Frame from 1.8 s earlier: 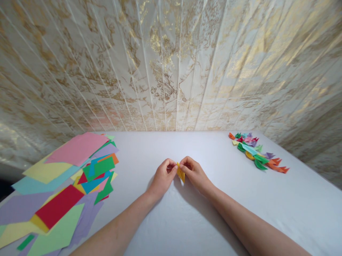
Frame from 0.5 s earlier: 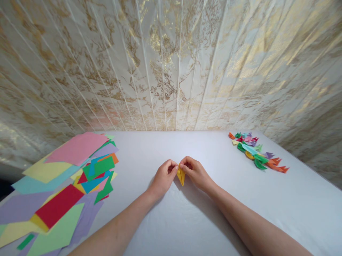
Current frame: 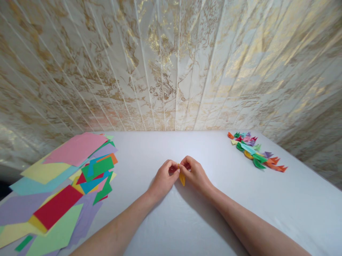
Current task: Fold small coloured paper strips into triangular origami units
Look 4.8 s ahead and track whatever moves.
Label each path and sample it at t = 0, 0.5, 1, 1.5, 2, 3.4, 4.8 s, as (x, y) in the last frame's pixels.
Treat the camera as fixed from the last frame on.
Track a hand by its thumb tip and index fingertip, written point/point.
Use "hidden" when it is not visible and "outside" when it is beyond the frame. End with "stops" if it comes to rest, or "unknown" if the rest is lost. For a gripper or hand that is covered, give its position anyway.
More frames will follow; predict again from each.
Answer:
small yellow folded origami paper: (182, 178) (178, 178) (178, 178) (179, 178) (180, 179) (174, 172) (174, 173)

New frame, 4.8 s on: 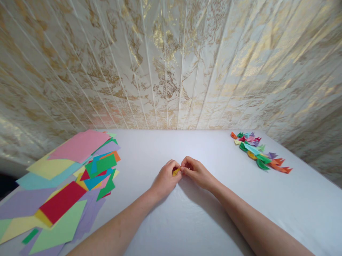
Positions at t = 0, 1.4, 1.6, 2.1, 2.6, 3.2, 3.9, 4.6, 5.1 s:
small yellow folded origami paper: (176, 171) (180, 171) (181, 170) (178, 167) (179, 165) (181, 164) (184, 162) (179, 165) (181, 166)
left hand: (180, 171)/(180, 174) (180, 167)/(182, 171) (181, 166)/(182, 166) (182, 167)/(181, 165) (183, 165)/(180, 168) (183, 164)/(181, 169) (180, 166)/(180, 163) (174, 167)/(176, 165) (176, 169)/(180, 166)
right hand: (181, 169)/(183, 170) (183, 166)/(184, 168) (184, 163)/(185, 166) (182, 164)/(184, 165) (182, 163)/(184, 166) (181, 162)/(184, 166) (188, 154)/(190, 162) (185, 158)/(183, 162) (186, 163)/(183, 161)

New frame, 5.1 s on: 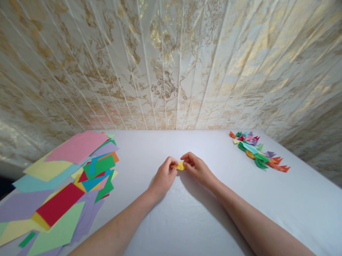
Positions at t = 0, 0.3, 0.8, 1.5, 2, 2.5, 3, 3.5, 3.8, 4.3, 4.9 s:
small yellow folded origami paper: (180, 166) (182, 165) (183, 168) (184, 173) stops
left hand: (175, 169)/(179, 166) (177, 167)/(182, 166) (182, 172)/(184, 173) (181, 176)/(184, 173) (181, 175)/(182, 173) (180, 174)/(183, 173) (182, 176)/(183, 173) (178, 174)/(183, 174) (175, 176)/(181, 176) (181, 180)/(182, 179) (182, 179)/(182, 181)
right hand: (185, 163)/(181, 161) (185, 162)/(183, 159) (186, 164)/(182, 160) (189, 166)/(183, 168) (188, 170)/(185, 173) (189, 175)/(186, 174) stops

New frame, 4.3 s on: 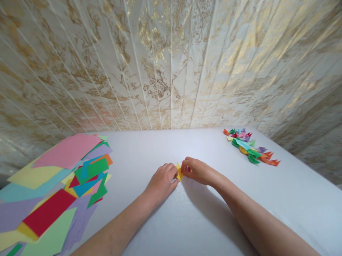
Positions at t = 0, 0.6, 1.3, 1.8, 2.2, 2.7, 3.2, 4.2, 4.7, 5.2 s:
left hand: (176, 179)/(177, 179) (178, 178)/(178, 180) (177, 178)/(178, 180) (176, 178)/(179, 180) (176, 178)/(178, 178) (177, 178)/(179, 179) (176, 175)/(178, 178) (173, 175)/(177, 167) stops
right hand: (186, 173)/(183, 175) (186, 172)/(182, 174) (186, 172)/(183, 174) (186, 172)/(182, 174) (186, 171)/(183, 174) (186, 171)/(183, 174) (186, 173)/(183, 174) (179, 169)/(177, 169) stops

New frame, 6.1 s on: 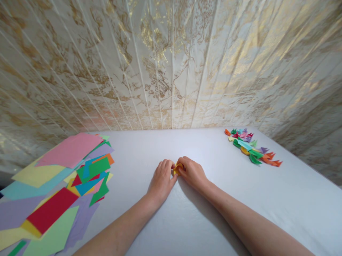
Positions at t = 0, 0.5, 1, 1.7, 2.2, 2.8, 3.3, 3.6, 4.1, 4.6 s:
left hand: (174, 173)/(175, 171) (175, 174)/(177, 172) (175, 175)/(177, 171) (175, 175)/(178, 169) (177, 175)/(178, 170) (176, 174)/(178, 176) (176, 173)/(182, 169) stops

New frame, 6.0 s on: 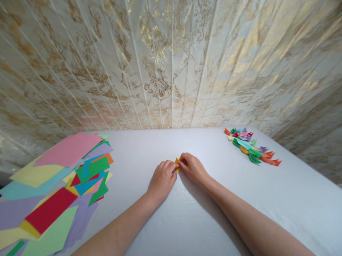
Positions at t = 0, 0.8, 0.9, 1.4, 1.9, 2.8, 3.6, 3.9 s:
left hand: (176, 172)/(180, 169) (176, 174)/(182, 174) (176, 175)/(182, 174) (177, 176)/(182, 174) stops
right hand: (181, 163)/(181, 165) (184, 162)/(182, 163) (183, 162)/(181, 162) (185, 159)/(185, 161) (187, 159)/(186, 158) (188, 169)/(182, 168) (190, 162)/(184, 165) (191, 165)/(184, 166)

